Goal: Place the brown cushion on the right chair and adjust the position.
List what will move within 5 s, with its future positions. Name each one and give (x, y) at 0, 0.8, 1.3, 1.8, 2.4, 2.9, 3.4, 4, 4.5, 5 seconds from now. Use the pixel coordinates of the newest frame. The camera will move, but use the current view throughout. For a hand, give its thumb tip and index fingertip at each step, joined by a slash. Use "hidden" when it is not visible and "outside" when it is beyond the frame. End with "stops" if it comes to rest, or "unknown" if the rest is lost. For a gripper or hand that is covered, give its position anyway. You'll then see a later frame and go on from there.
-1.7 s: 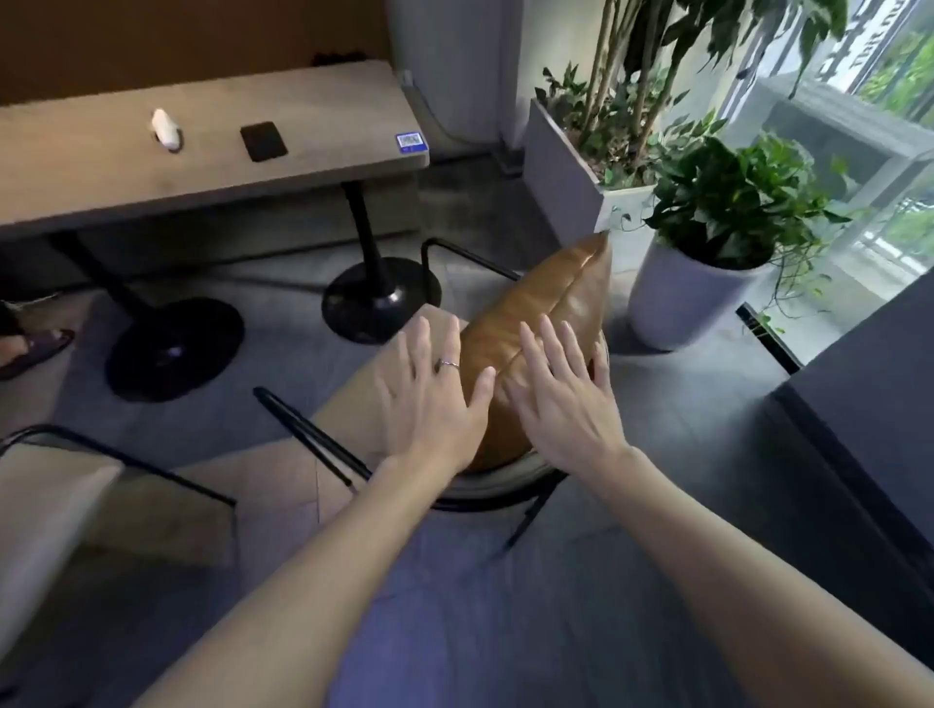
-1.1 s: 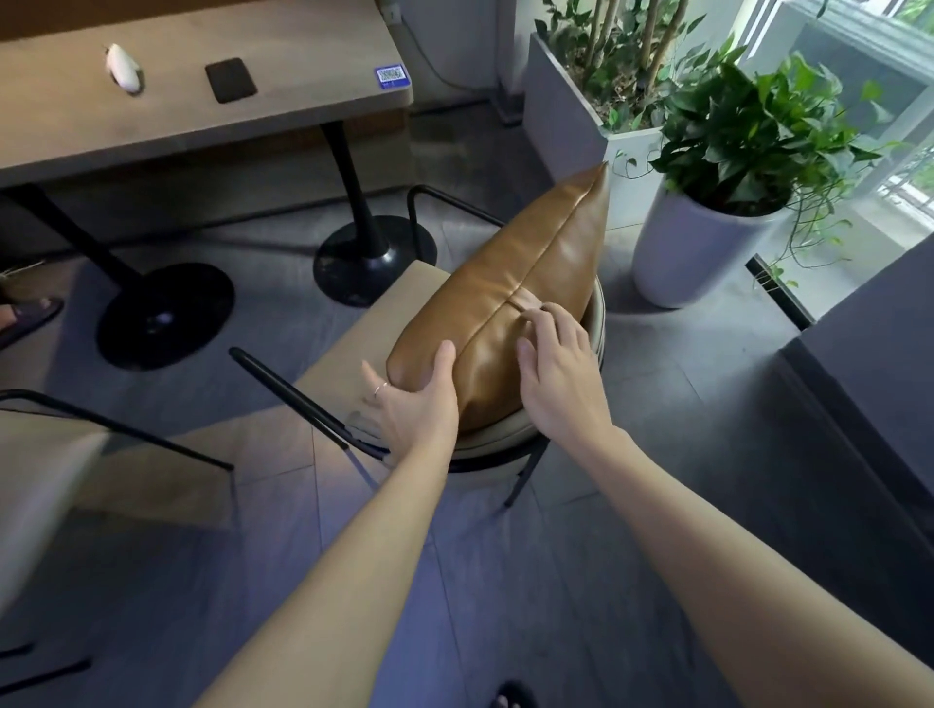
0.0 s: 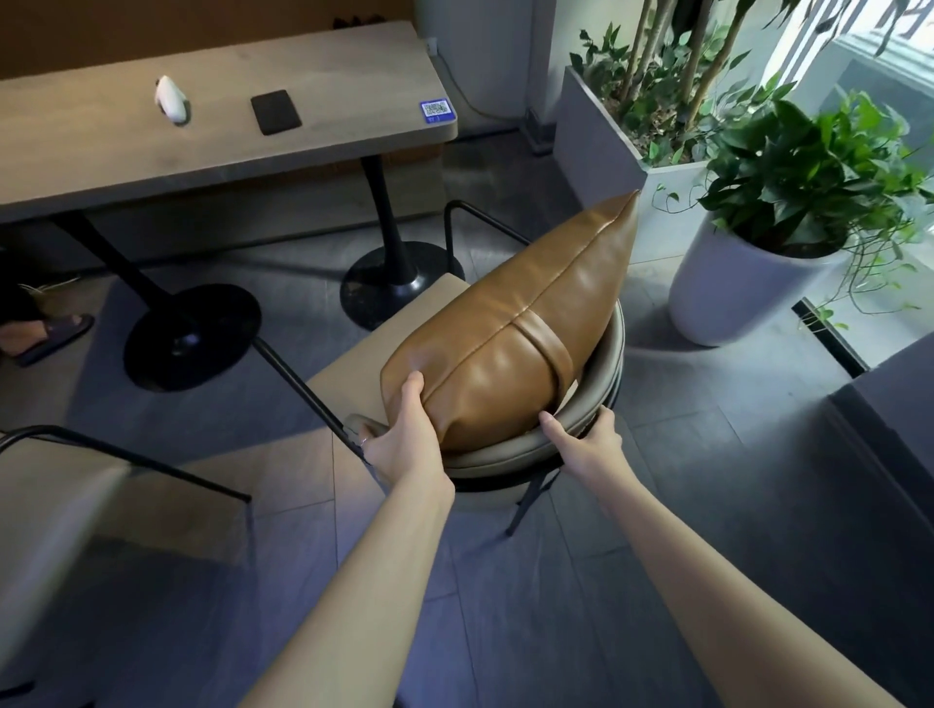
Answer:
brown leather cushion: (514, 333) (410, 291) (374, 274) (366, 273) (350, 274) (323, 268) (310, 274) (316, 267) stops
beige chair with black metal frame: (455, 394) (386, 348) (363, 330) (357, 332) (362, 334) (357, 339) stops
left hand: (411, 367)/(376, 421) (277, 267)/(262, 312) (236, 234)/(225, 272) (216, 236)/(216, 282) (214, 238)/(214, 284) (413, 303)/(382, 208) (407, 320)/(391, 224) (419, 307)/(404, 212) stops
right hand: (537, 409)/(587, 406) (389, 354)/(445, 375) (309, 354)/(333, 375) (357, 319)/(402, 334) (349, 304)/(428, 309) (436, 269)/(487, 263) (422, 270)/(465, 255) (430, 261)/(465, 243) (437, 261)/(473, 244) (435, 258)/(473, 253)

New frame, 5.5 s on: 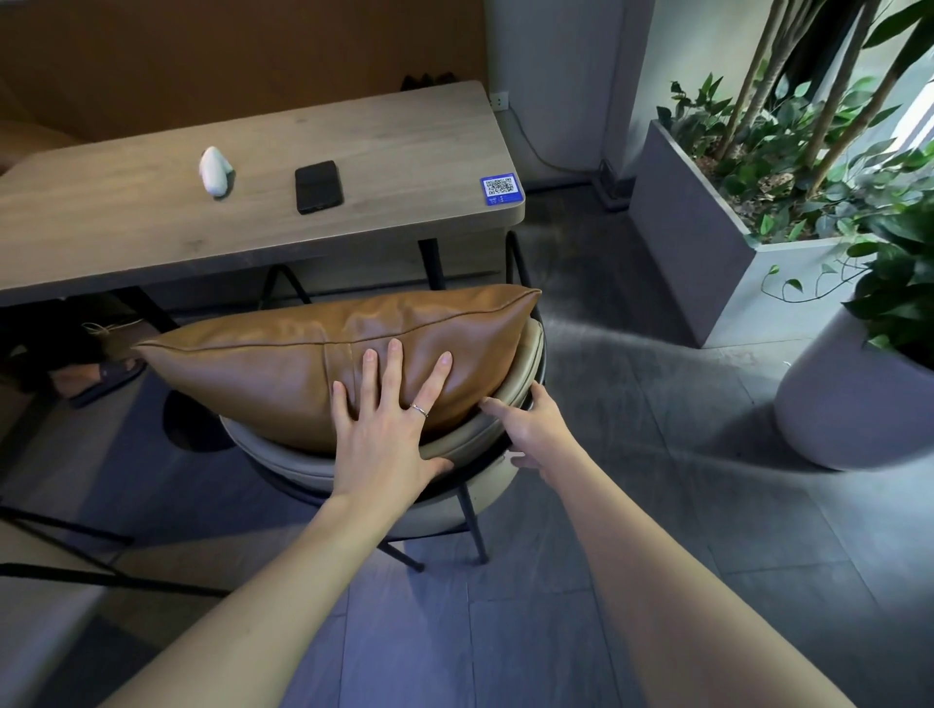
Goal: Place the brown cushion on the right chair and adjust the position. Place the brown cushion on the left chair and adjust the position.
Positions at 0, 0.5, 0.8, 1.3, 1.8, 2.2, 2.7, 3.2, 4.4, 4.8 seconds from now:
brown leather cushion: (340, 366) (369, 360) (387, 369) (404, 344) stops
beige chair with black metal frame: (388, 441) (403, 440) (428, 415) stops
beige chair with black metal frame: (44, 610) (44, 610) (44, 610) (44, 610) (44, 610) (44, 610) (74, 640) (90, 636) (178, 512) (189, 484)
left hand: (455, 453)/(438, 348) (403, 385)/(397, 358) (264, 312)/(270, 287) unknown
right hand: (483, 394)/(534, 383) (466, 378)/(496, 397) (343, 271)/(405, 304) unknown

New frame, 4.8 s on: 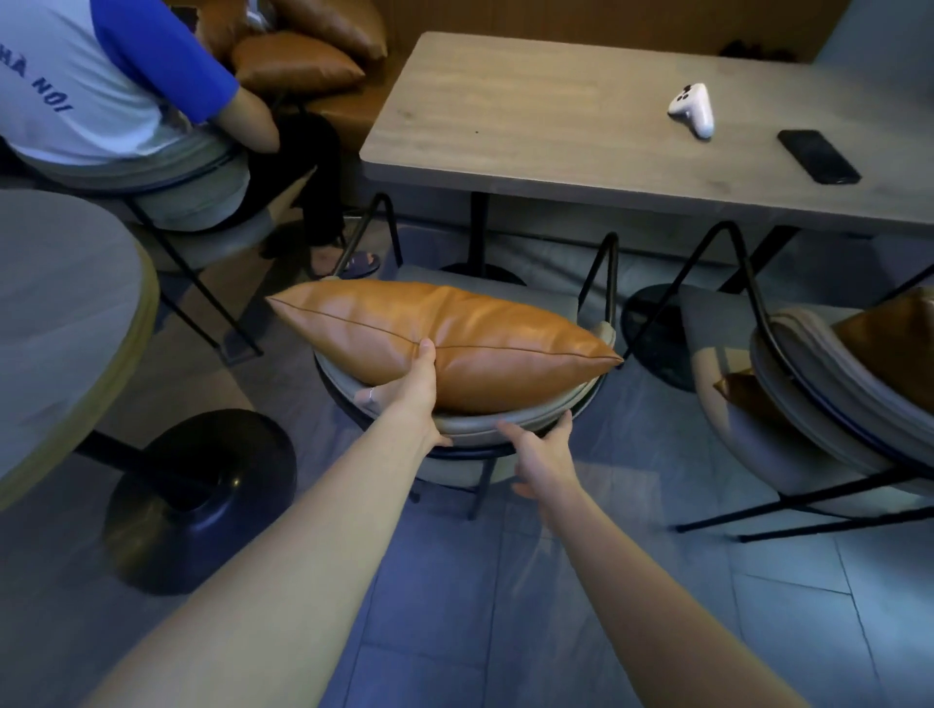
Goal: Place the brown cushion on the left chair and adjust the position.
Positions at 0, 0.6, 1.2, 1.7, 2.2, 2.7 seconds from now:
tan-brown leather cushion: (445, 346) (487, 351) (504, 353) (521, 348) (531, 338) (530, 339)
beige chair with black metal frame: (467, 391) (491, 397) (526, 400) (538, 396) stops
left hand: (431, 338)/(380, 392) (354, 289)/(340, 336) (341, 306)/(337, 330) (360, 310)/(355, 327) (378, 301)/(370, 322) (378, 308)/(368, 323)
right hand: (495, 416)/(568, 409) (467, 403)/(543, 417) (343, 397)/(362, 381) (373, 386)/(378, 381) (389, 381)/(395, 378) (383, 380)/(394, 376)

